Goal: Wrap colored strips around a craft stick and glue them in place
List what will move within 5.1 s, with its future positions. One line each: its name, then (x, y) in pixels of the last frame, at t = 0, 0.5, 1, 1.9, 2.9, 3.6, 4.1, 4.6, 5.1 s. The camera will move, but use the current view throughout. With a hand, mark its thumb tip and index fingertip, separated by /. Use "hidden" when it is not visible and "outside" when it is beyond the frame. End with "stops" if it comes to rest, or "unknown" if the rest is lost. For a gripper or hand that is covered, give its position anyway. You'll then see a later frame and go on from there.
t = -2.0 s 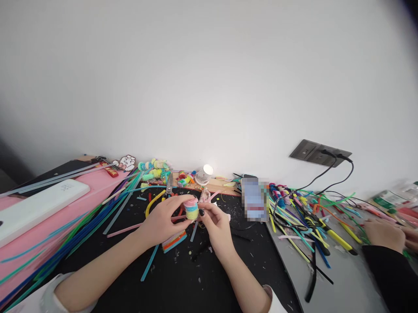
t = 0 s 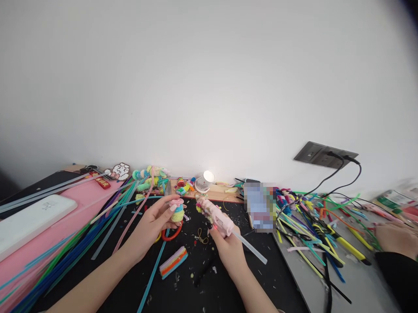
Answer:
striped pipe-cleaner craft piece: (177, 211) (180, 215) (181, 216) (181, 214) (180, 213) (179, 213) (179, 213) (183, 218) (191, 228)
pink hot glue gun: (219, 218) (213, 224) (214, 222) (216, 221) (216, 218) (215, 217) (208, 216) (208, 217) (210, 213)
left hand: (177, 204)/(180, 197) (179, 206)/(183, 201) (181, 207)/(183, 204) (179, 206)/(181, 203) (178, 206)/(181, 200) (177, 206)/(180, 200) (179, 206)/(178, 201) (184, 211)/(184, 205) (193, 223)/(195, 219)
right hand: (210, 226)/(207, 220) (205, 232)/(201, 236) (205, 231)/(202, 235) (206, 229)/(205, 235) (208, 226)/(207, 236) (209, 224)/(204, 218) (217, 230)/(214, 214) (209, 231)/(208, 209) (195, 239)/(195, 219)

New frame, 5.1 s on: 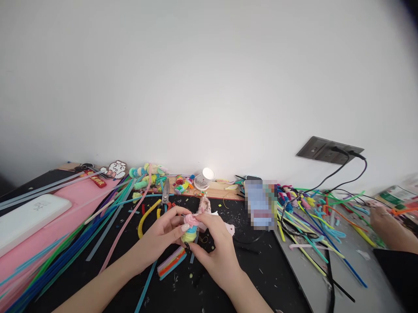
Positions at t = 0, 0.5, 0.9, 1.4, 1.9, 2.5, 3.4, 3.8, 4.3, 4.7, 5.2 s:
striped pipe-cleaner craft piece: (189, 229) (189, 228) (187, 229) (158, 199) (163, 207) (170, 218) (168, 213) (164, 208) (166, 208) (175, 219) (184, 228)
pink pipe cleaner: (129, 218) (129, 218) (129, 218) (129, 218) (141, 233) (160, 256) (181, 249) (205, 205) (217, 257) (212, 262) (212, 264)
left hand: (191, 223)/(194, 219) (192, 224)/(192, 220) (190, 225)/(188, 220) (162, 197)/(157, 193) unknown
right hand: (194, 240)/(193, 219) (192, 239)/(192, 219) (189, 243)/(189, 220) (202, 235)/(201, 215) (205, 231)/(201, 216) (209, 225)/(200, 215) (187, 261)/(178, 266) (224, 213)/(224, 215) (229, 208)/(227, 224) (217, 214)/(206, 222) (201, 229)/(199, 237)

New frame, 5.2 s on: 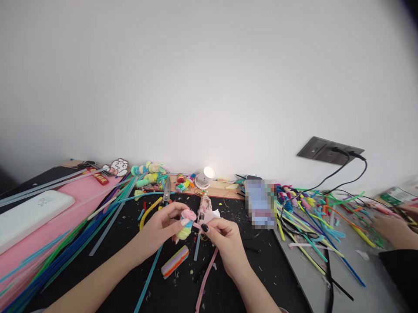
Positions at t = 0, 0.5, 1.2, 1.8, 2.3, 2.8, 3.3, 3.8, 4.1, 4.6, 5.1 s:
striped pipe-cleaner craft piece: (185, 224) (189, 230) (189, 229) (186, 226) (185, 228) (184, 233) (187, 227) stops
pink pipe cleaner: (214, 257) (213, 259) (212, 260) (211, 261) (211, 262) (210, 265) (213, 263) stops
left hand: (190, 219)/(190, 214) (192, 224)/(193, 218) (193, 227)/(192, 220) (191, 218)/(192, 213) (187, 218)/(185, 219) (188, 221)/(186, 223) (189, 219)/(189, 218) (194, 219)/(190, 214) (194, 223)/(188, 219) stops

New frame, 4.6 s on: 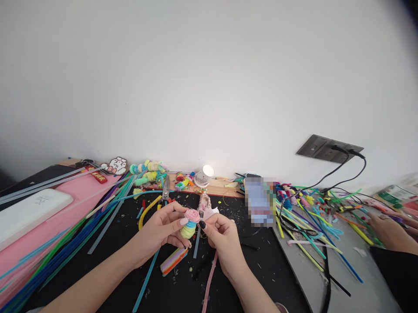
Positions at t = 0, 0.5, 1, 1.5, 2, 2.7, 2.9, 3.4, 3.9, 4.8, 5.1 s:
right hand: (202, 222)/(207, 230) (199, 226)/(204, 233) (199, 226)/(204, 235) (198, 226)/(204, 235) stops

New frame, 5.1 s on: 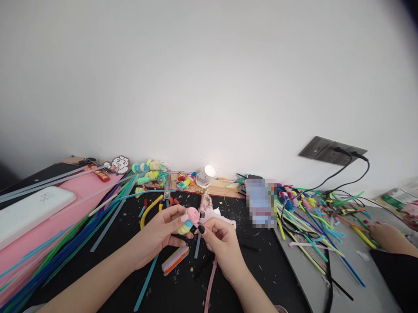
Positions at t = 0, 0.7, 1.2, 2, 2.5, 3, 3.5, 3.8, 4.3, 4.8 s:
striped pipe-cleaner craft piece: (188, 222) (187, 221) (187, 221) (179, 216) (182, 239) (190, 241) (185, 228) (185, 226) (188, 230) (175, 209)
pink pipe cleaner: (215, 263) (214, 265) (214, 265) (214, 264) (217, 264) (221, 269) (220, 280) (220, 282) (224, 271) (221, 246)
left hand: (191, 214)/(192, 219) (193, 217)/(191, 219) (194, 219)/(191, 220) (180, 210)/(178, 217) (187, 228)/(186, 239) (192, 248)/(187, 243) (188, 231)/(184, 232) (188, 230)/(186, 230) (190, 235)/(196, 220) (180, 215)/(177, 204)
right hand: (200, 227)/(203, 238) (198, 227)/(199, 237) (198, 227)/(200, 238) (202, 227)/(203, 238) (204, 225)/(206, 233) (203, 224)/(205, 231) (203, 228)/(197, 233) (201, 230)/(195, 234) (215, 215)/(211, 215) (221, 218)/(218, 208)

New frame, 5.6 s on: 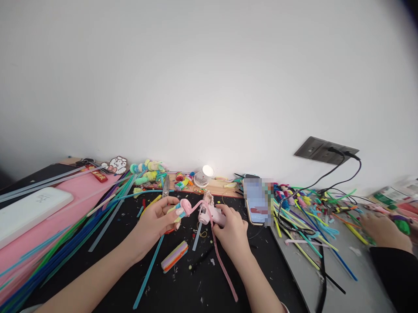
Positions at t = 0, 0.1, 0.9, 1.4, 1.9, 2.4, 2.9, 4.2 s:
striped pipe-cleaner craft piece: (180, 211) (179, 210) (162, 198) (155, 203) (158, 197) (174, 210) (174, 211) (170, 210)
pink hot glue gun: (210, 211) (213, 210) (233, 196) (233, 197) (249, 194) (225, 204) (209, 213) (207, 215)
pink pipe cleaner: (215, 242) (215, 241) (209, 195) (207, 199) (194, 177) (192, 177) (202, 183) (197, 167)
left hand: (183, 207)/(181, 205) (182, 205)/(181, 204) (157, 197)/(167, 193) (150, 202)/(162, 196) (158, 193)/(163, 188) (179, 215)/(174, 211) (175, 215)/(175, 211) (173, 213)/(171, 214)
right hand: (221, 226)/(215, 209) (222, 225)/(217, 207) (233, 210)/(236, 196) (232, 209)/(235, 196) (241, 203)/(244, 197) (221, 210)/(218, 217) (206, 220)/(200, 208) (205, 222)/(198, 210)

